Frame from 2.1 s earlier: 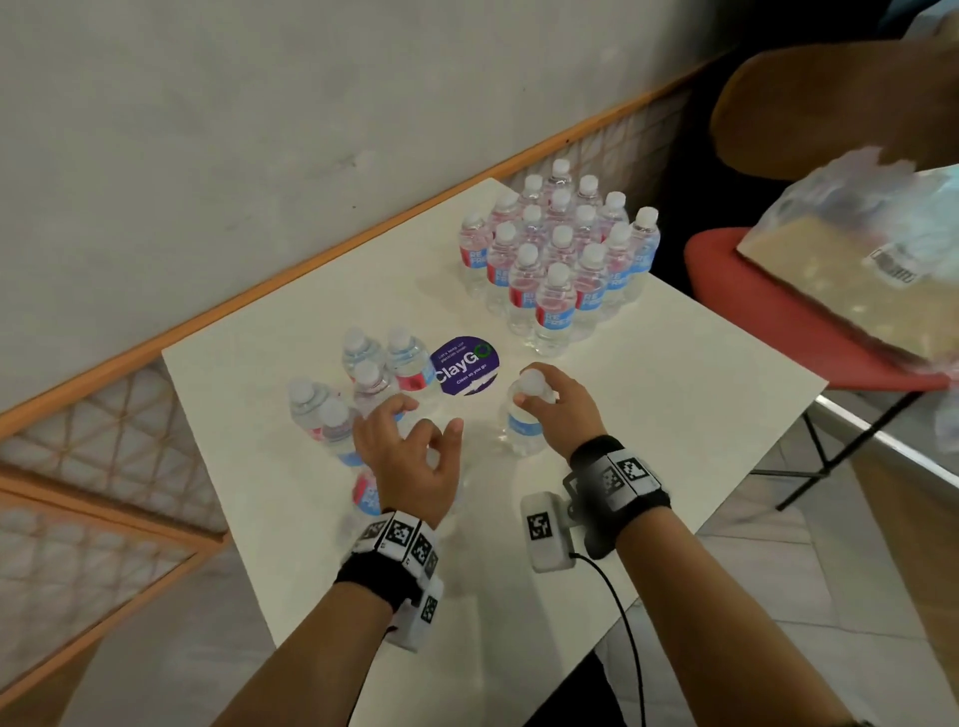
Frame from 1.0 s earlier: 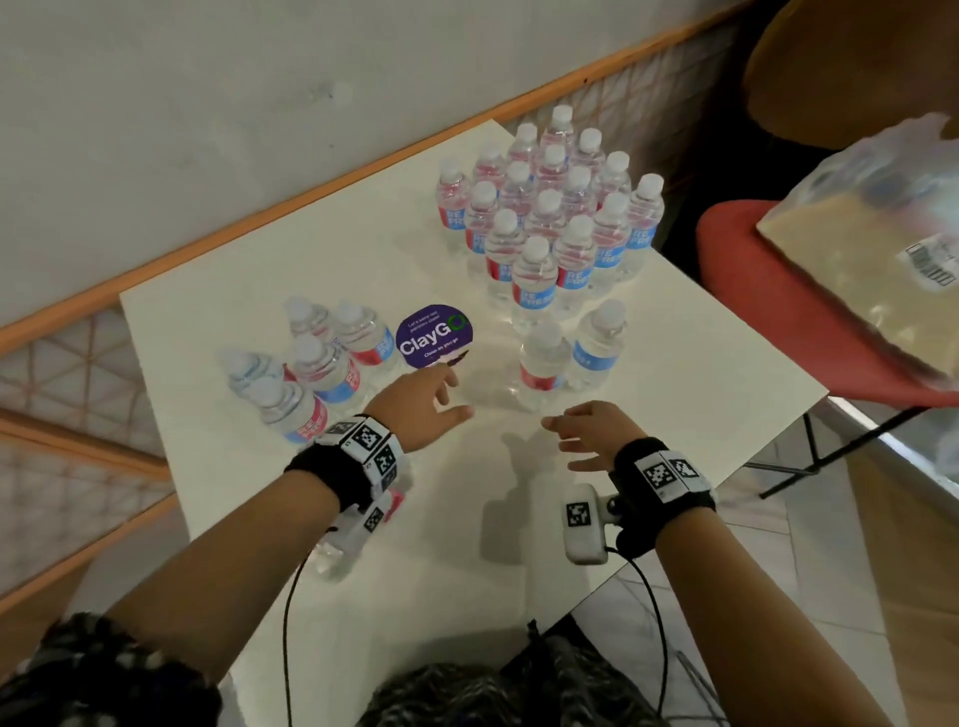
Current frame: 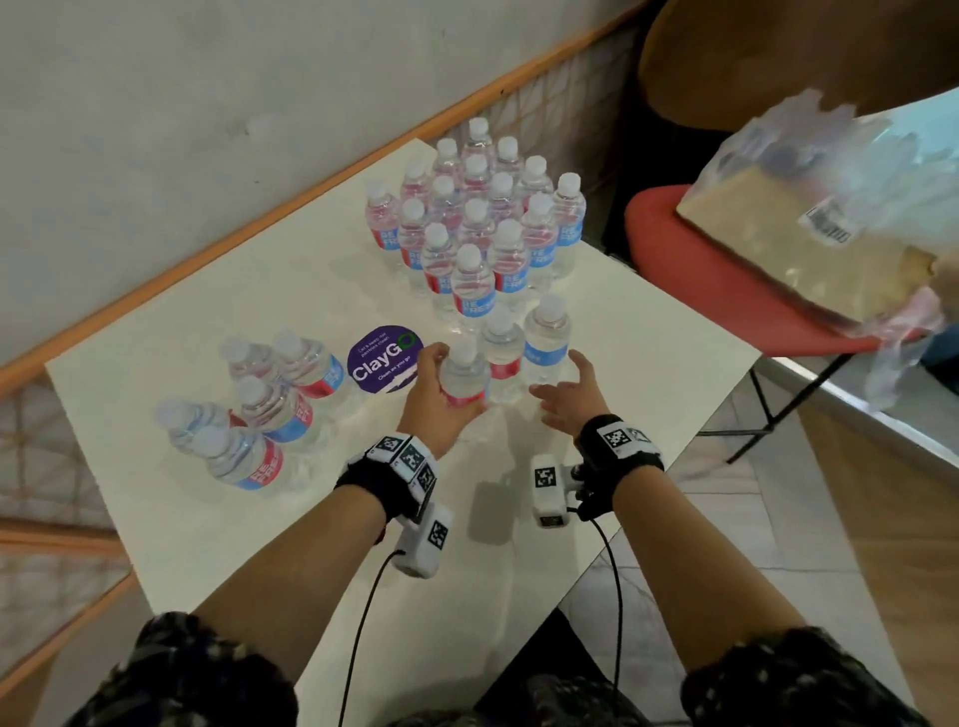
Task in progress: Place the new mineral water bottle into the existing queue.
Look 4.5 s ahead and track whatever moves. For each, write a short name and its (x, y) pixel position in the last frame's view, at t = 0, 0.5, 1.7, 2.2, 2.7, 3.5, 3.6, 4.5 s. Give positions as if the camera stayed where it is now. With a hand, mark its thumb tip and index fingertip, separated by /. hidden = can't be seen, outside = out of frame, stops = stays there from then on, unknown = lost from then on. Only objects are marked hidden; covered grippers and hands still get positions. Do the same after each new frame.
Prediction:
small clear water bottle: (547, 340) (571, 313) (590, 257) (588, 252) (595, 244) stops
small clear water bottle: (502, 354) (502, 354) (502, 354) (502, 354) (502, 354) (502, 354) (502, 354) (518, 320)
small clear water bottle: (463, 378) (497, 344) (532, 314) stops
left hand: (486, 403)/(450, 353) (532, 359)/(489, 327) (553, 331)/(524, 298) (554, 331)/(522, 297) (553, 331)/(520, 298) (561, 323)/(518, 294) (561, 325)/(516, 296) (550, 331)/(513, 300)
right hand: (533, 394)/(565, 358) (555, 343)/(575, 315) (574, 294)/(603, 277) (574, 290)/(601, 268) (578, 282)/(606, 262) (588, 307)/(613, 287) (578, 325)/(589, 305) (548, 331)/(564, 297)

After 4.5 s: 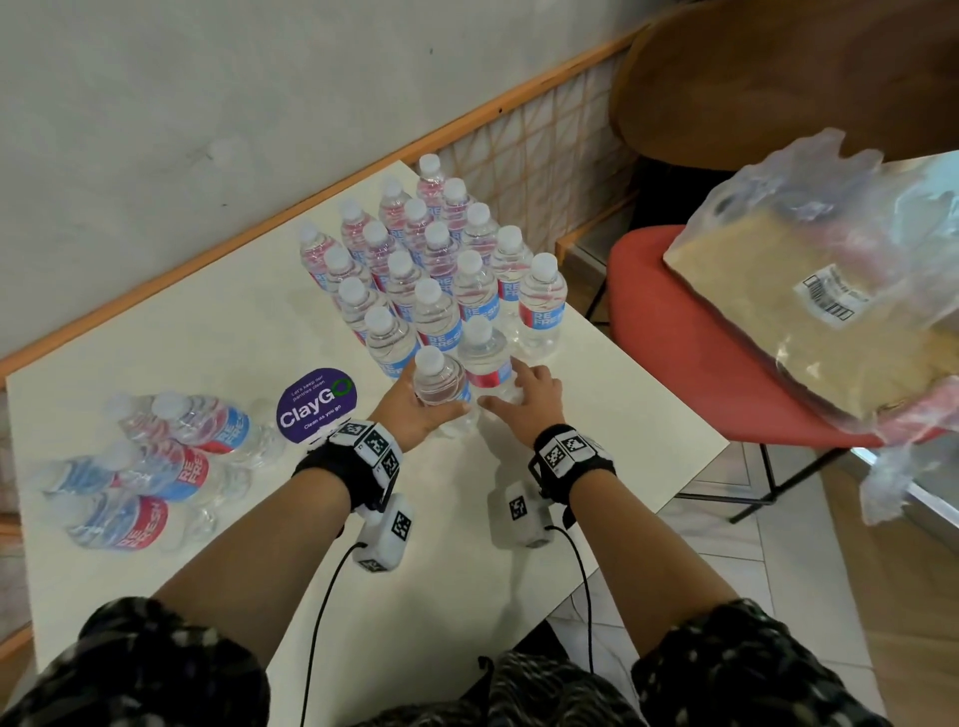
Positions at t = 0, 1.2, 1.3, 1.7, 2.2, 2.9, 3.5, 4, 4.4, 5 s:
small clear water bottle: (485, 361) (499, 337) (500, 336) stops
small clear water bottle: (442, 384) (440, 385) (439, 384) (441, 385) (438, 382) (453, 369) (463, 356) stops
small clear water bottle: (214, 426) (214, 426) (214, 426) (214, 426) (214, 426) (214, 426) (214, 426) (214, 426) (214, 426) (266, 437)
left hand: (471, 405)/(442, 361) (465, 406)/(439, 361) (465, 404)/(439, 361) (466, 406)/(439, 363) (445, 416)/(445, 382) (476, 391)/(468, 376) (478, 380)/(464, 357) (484, 380)/(462, 370) (349, 371)/(343, 379) (275, 398)/(270, 392)
right hand: (482, 396)/(510, 356) (487, 374)/(527, 358) (491, 375)/(527, 358) (489, 373)/(524, 356) (450, 430)/(466, 379) (449, 418)/(478, 376) (498, 377)/(528, 347) (495, 366)/(522, 344) (502, 380)/(527, 366) (488, 407)/(498, 398)

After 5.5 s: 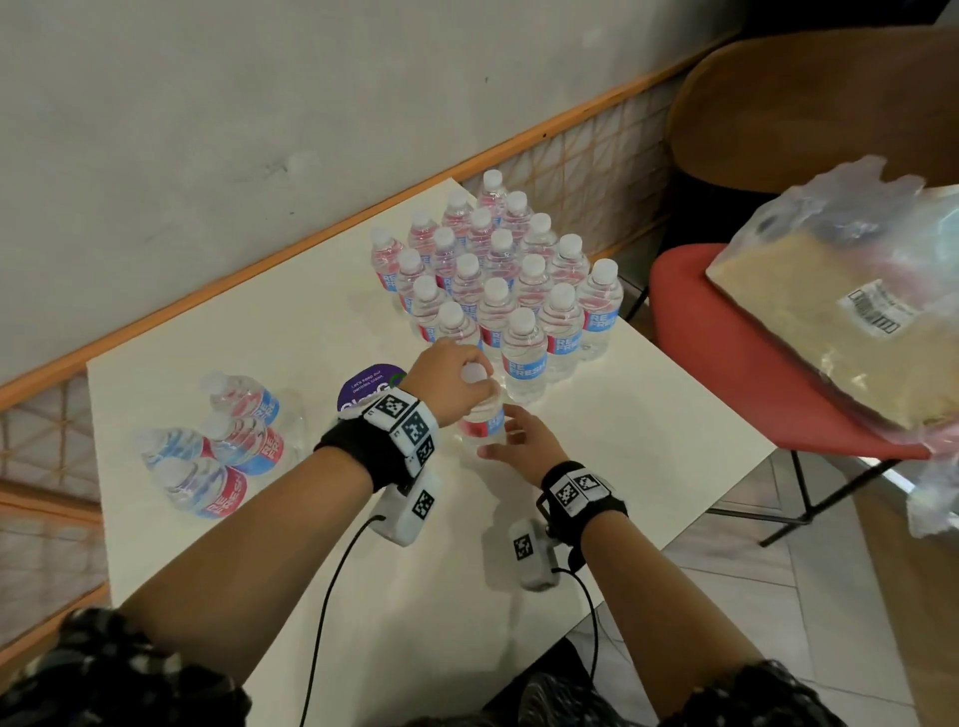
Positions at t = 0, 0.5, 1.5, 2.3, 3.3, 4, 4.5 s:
small clear water bottle: (481, 408) (479, 394) (484, 372) stops
small clear water bottle: (247, 402) (247, 402) (247, 402) (275, 403) (566, 402) (586, 382) (609, 373)
small clear water bottle: (247, 445) (247, 445) (247, 445) (277, 454) (499, 437) (540, 403) (567, 391)
left hand: (495, 384)/(489, 374) (480, 388)/(480, 348) (461, 407)/(454, 391) (272, 385)/(254, 375) (530, 420)/(505, 384) (572, 421)/(544, 372) (585, 419)/(569, 356)
right hand: (476, 450)/(492, 410) (480, 429)/(502, 400) (537, 403)/(545, 392) (497, 417)/(500, 419) (544, 430)/(567, 383) (569, 420)/(597, 380) (586, 405)/(613, 374)

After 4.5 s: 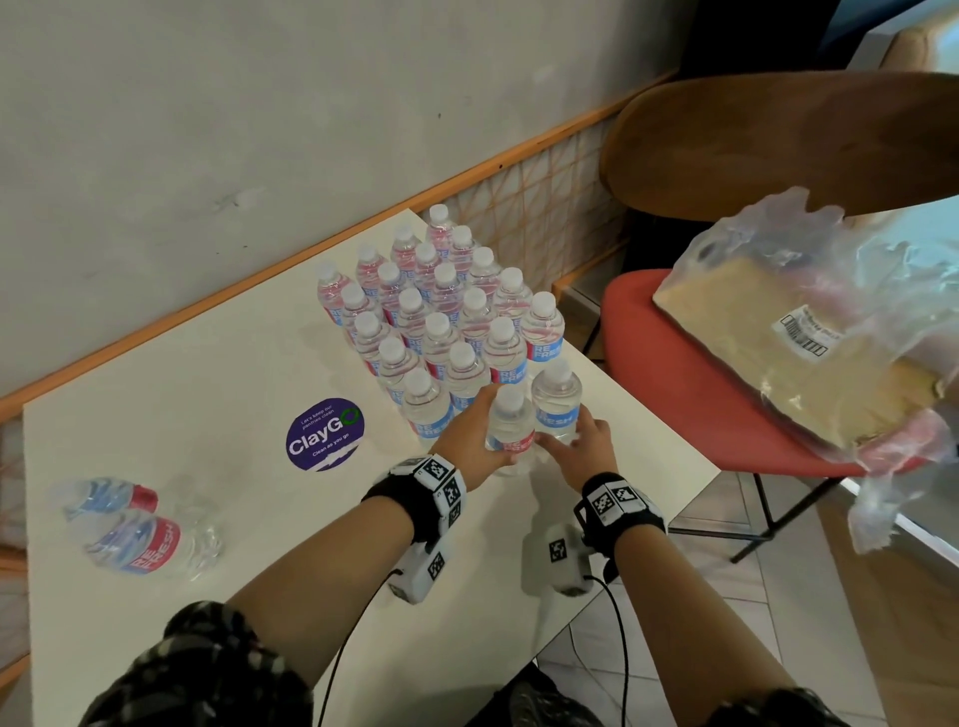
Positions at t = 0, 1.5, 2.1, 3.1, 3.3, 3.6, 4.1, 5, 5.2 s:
small clear water bottle: (556, 402) (584, 370) (574, 363) stops
small clear water bottle: (511, 423) (541, 395) (533, 390) stops
small clear water bottle: (112, 499) (112, 499) (112, 499) (112, 499) (112, 499) (112, 499) (131, 486) (163, 462) (206, 466)
small clear water bottle: (138, 541) (138, 541) (138, 541) (138, 541) (138, 541) (138, 541) (138, 541) (162, 536) (217, 540)
left hand: (527, 452)/(511, 388) (557, 435)/(529, 417) (553, 423)/(528, 415) (554, 421)/(530, 412) (553, 423)/(522, 413) (506, 447)/(493, 432) (179, 446)/(173, 448) (124, 459)/(148, 446) (208, 450)/(228, 442)
right hand: (535, 434)/(562, 402) (573, 413)/(595, 384) (559, 401)/(582, 376) (568, 401)/(585, 374) (566, 405)/(589, 376) (570, 423)/(584, 414) (512, 389)/(534, 356) (446, 413)/(458, 383) (435, 422)/(445, 415)

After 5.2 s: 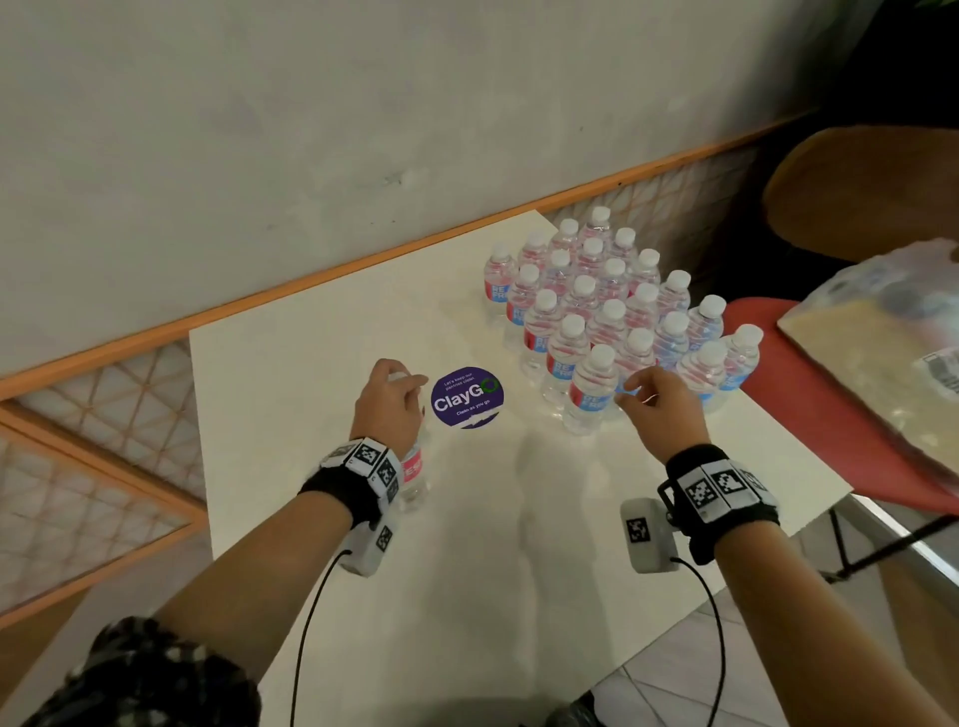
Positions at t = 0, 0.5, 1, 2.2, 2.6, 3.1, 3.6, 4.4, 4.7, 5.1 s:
small clear water bottle: (384, 404) (479, 428) (573, 452) (600, 434) (612, 426) (616, 432) (624, 430) (621, 428) (627, 423) (631, 423)
small clear water bottle: (409, 466) (595, 487) (653, 438) (661, 423) (666, 422) (669, 421) (672, 416) (672, 405) (681, 402) (681, 402)
left hand: (409, 386)/(422, 384) (642, 456)/(656, 452) (593, 457)/(587, 425) (639, 454)/(580, 436) (644, 441)/(609, 409) (622, 432)/(628, 398) (644, 426)/(640, 391) (635, 424)/(638, 394) (642, 417)/(645, 388) (636, 410)/(641, 375)
right hand: (617, 395)/(628, 390) (600, 479)/(606, 428) (627, 462)/(642, 415) (629, 458)/(656, 424) (633, 454)/(664, 421) (637, 455)/(665, 421) (642, 454)/(661, 417) (635, 446)/(656, 424) (656, 445)/(695, 420) (654, 447)/(698, 417)

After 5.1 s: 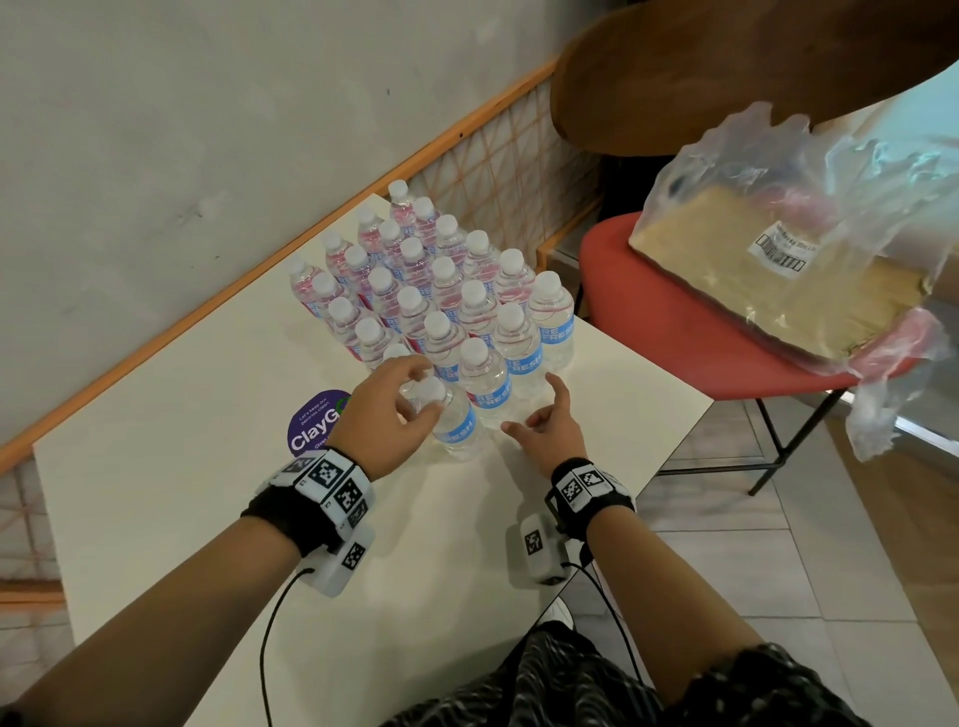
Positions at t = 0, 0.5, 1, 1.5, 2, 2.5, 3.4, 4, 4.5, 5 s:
small clear water bottle: (551, 318) (551, 318) (551, 318) (551, 317) (550, 317) (551, 318) (554, 347) (552, 320) stops
left hand: (437, 406)/(433, 367) (467, 414)/(414, 337) (489, 356)/(480, 341) (484, 359)/(474, 353) (479, 367)/(464, 332) (453, 398)/(429, 391) (480, 359)/(475, 341) (449, 404)/(430, 378) (449, 398)/(425, 393) (461, 392)/(430, 377)
right hand: (505, 422)/(547, 374) (508, 428)/(544, 376) (511, 312)/(516, 267) (497, 321)/(503, 307) (522, 286)/(526, 269) (545, 292)/(541, 269) (501, 328)/(493, 307) (544, 295)/(552, 279) (545, 296)/(547, 275) (543, 301)/(543, 278)

